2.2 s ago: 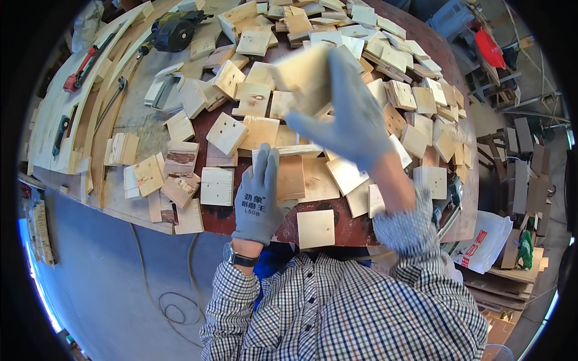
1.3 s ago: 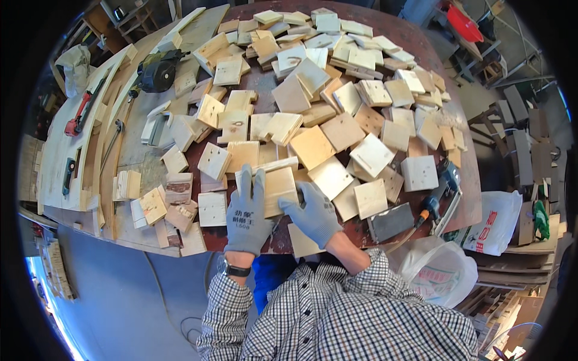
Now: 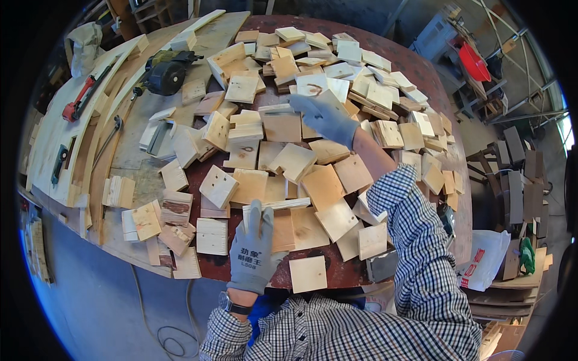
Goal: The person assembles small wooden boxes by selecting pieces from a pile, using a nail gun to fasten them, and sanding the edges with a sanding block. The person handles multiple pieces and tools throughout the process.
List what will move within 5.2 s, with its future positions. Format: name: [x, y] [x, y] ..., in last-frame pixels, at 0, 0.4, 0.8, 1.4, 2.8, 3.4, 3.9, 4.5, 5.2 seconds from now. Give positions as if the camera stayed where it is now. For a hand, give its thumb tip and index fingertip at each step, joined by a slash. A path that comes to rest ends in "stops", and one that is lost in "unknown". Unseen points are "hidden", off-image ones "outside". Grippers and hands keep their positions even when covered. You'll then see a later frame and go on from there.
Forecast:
thick notched plywood block: hidden hidden hidden hidden hidden hidden [317, 178] [325, 223] [316, 230]
pale notched plywood piece: [294, 162] [294, 162] [294, 162] [294, 162] [289, 123] [289, 118] [290, 125] stops
left hand: [281, 251]/[265, 209] [281, 251]/[266, 210] [282, 253]/[267, 211] [280, 253]/[265, 211] [283, 253]/[269, 211] [283, 251]/[269, 207] [279, 249]/[267, 205] [279, 242]/[258, 199] [279, 243]/[265, 208]
right hand: [307, 120]/[292, 99] [301, 115]/[293, 96] [313, 109]/[305, 104] [335, 124]/[328, 121] [280, 164]/[282, 147] [281, 165]/[281, 139] [308, 193]/[320, 156] [336, 230]/[328, 216] [334, 229]/[318, 229]

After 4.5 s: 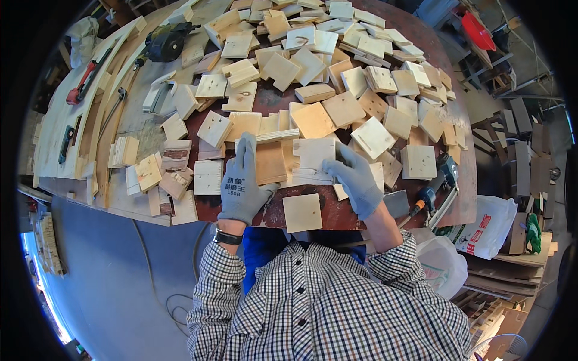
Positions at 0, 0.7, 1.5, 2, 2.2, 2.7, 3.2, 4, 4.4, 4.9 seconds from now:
orange-brown square plywood piece: [267, 163] [265, 161] [266, 152] [240, 154] [230, 151] [235, 153] [264, 162] [262, 161] [262, 159] [269, 159]
thick notched plywood block: [316, 158] [308, 165] [307, 168] [264, 161] [262, 165] [260, 162] hidden hidden hidden hidden
left hand: [274, 183]/[250, 137] [273, 182]/[258, 148] [251, 169]/[240, 151] [233, 178]/[220, 158] [223, 177]/[211, 160] [227, 178]/[217, 159] [266, 182]/[256, 157] [263, 180]/[247, 150] [258, 180]/[244, 148] [272, 179]/[255, 129]
right hand: [327, 164]/[320, 152] [326, 163]/[311, 166] [317, 168]/[312, 160] [264, 173]/[282, 143] [263, 188]/[282, 152] [263, 186]/[279, 152] [263, 186]/[280, 152] [268, 186]/[282, 146] [357, 176]/[369, 155] [399, 167]/[435, 153]

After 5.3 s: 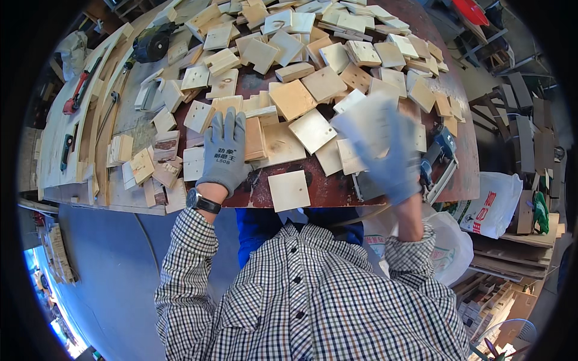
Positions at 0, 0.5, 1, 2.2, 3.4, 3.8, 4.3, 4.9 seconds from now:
thick white square wood block: [368, 125] [299, 151] [300, 154] [295, 152] [468, 146] [475, 125] [467, 159] [474, 161]
left hand: [247, 163]/[238, 115] [258, 162]/[244, 113] [269, 154]/[241, 113] [266, 151]/[240, 114] [236, 168]/[225, 130] [236, 164]/[230, 132] [230, 173]/[225, 140] [232, 168]/[218, 140]
right hand: [359, 145]/[387, 108] [298, 176]/[303, 135] [298, 175]/[298, 136] [292, 175]/[294, 132] [468, 149]/[481, 142] [466, 118]/[486, 123] [460, 157]/[477, 163] [436, 124]/[451, 123]

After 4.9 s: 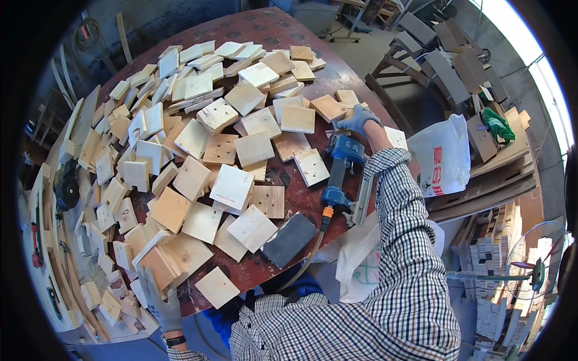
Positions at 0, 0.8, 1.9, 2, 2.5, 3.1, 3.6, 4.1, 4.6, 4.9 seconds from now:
white wood piece with dark knot: [137, 129] [137, 129] [137, 129] [137, 129] [137, 129] [137, 139] [144, 146] [150, 158] stops
small tan wood piece: [346, 116] [352, 103] [230, 97] [234, 88] hidden hidden hidden hidden hidden hidden
left hand: [169, 285]/[146, 268] [176, 283]/[152, 266] [182, 289]/[161, 274] [182, 289]/[161, 273] [190, 293]/[165, 277] [192, 290]/[167, 273] [190, 290]/[168, 276] [188, 288]/[166, 275] [186, 290]/[164, 273] [183, 284]/[158, 267]
right hand: [337, 127]/[356, 113] [359, 97]/[357, 90] [242, 111]/[220, 81] [242, 105]/[225, 72] [196, 133]/[186, 107] [145, 141]/[136, 129] [159, 123]/[145, 112] [179, 133]/[171, 124] [180, 138]/[174, 137] [149, 174]/[136, 158]

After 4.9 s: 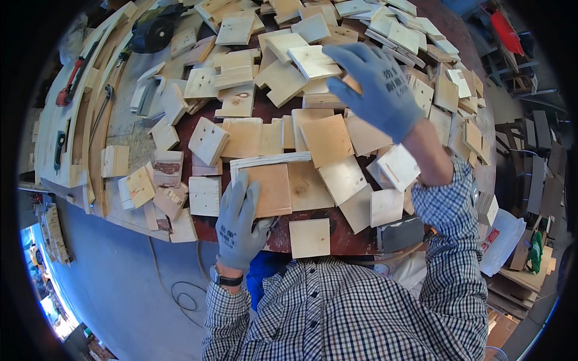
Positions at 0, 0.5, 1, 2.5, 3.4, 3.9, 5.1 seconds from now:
orange-brown square plywood piece: [266, 190] [267, 184] [268, 185] [251, 177] [198, 229] [203, 217] [233, 230]
thick notched plywood block: hidden hidden hidden [264, 180] [267, 188] [268, 192] [268, 192]
left hand: [269, 214]/[254, 182] [266, 206]/[254, 171] [267, 202]/[246, 166] [244, 201]/[221, 169] [190, 247]/[203, 215] [203, 240]/[207, 207] [250, 245]/[230, 213]
right hand: [333, 81]/[329, 53] [286, 200]/[301, 169] [271, 213]/[287, 171] [272, 209]/[283, 169] [267, 205]/[285, 168] [284, 192]/[293, 169] [256, 34]/[262, 19]

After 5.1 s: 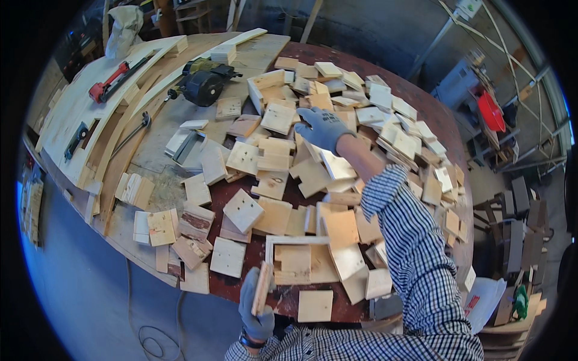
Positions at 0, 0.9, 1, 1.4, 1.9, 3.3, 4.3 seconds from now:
orange-brown square plywood piece: [262, 289] [267, 296] [267, 295] [267, 295] [267, 299] [246, 263] [312, 320]
pinkish-brown plywood piece: [244, 125] [244, 125] [244, 125] [244, 125] [237, 128] [294, 174] [366, 287]
pale square wood piece with holes: [278, 117] [289, 138] [283, 140] stops
left hand: [269, 305]/[252, 276] [264, 315]/[258, 280] [266, 315]/[257, 281] [265, 313]/[257, 283] [262, 298]/[266, 285] [242, 292]/[247, 277] [310, 352]/[296, 309]
right hand: [296, 128]/[301, 114] [286, 130]/[284, 100] [283, 121]/[284, 91] [307, 103]/[298, 93] [246, 127]/[257, 118] [307, 192]/[317, 149] [390, 289]/[338, 281]

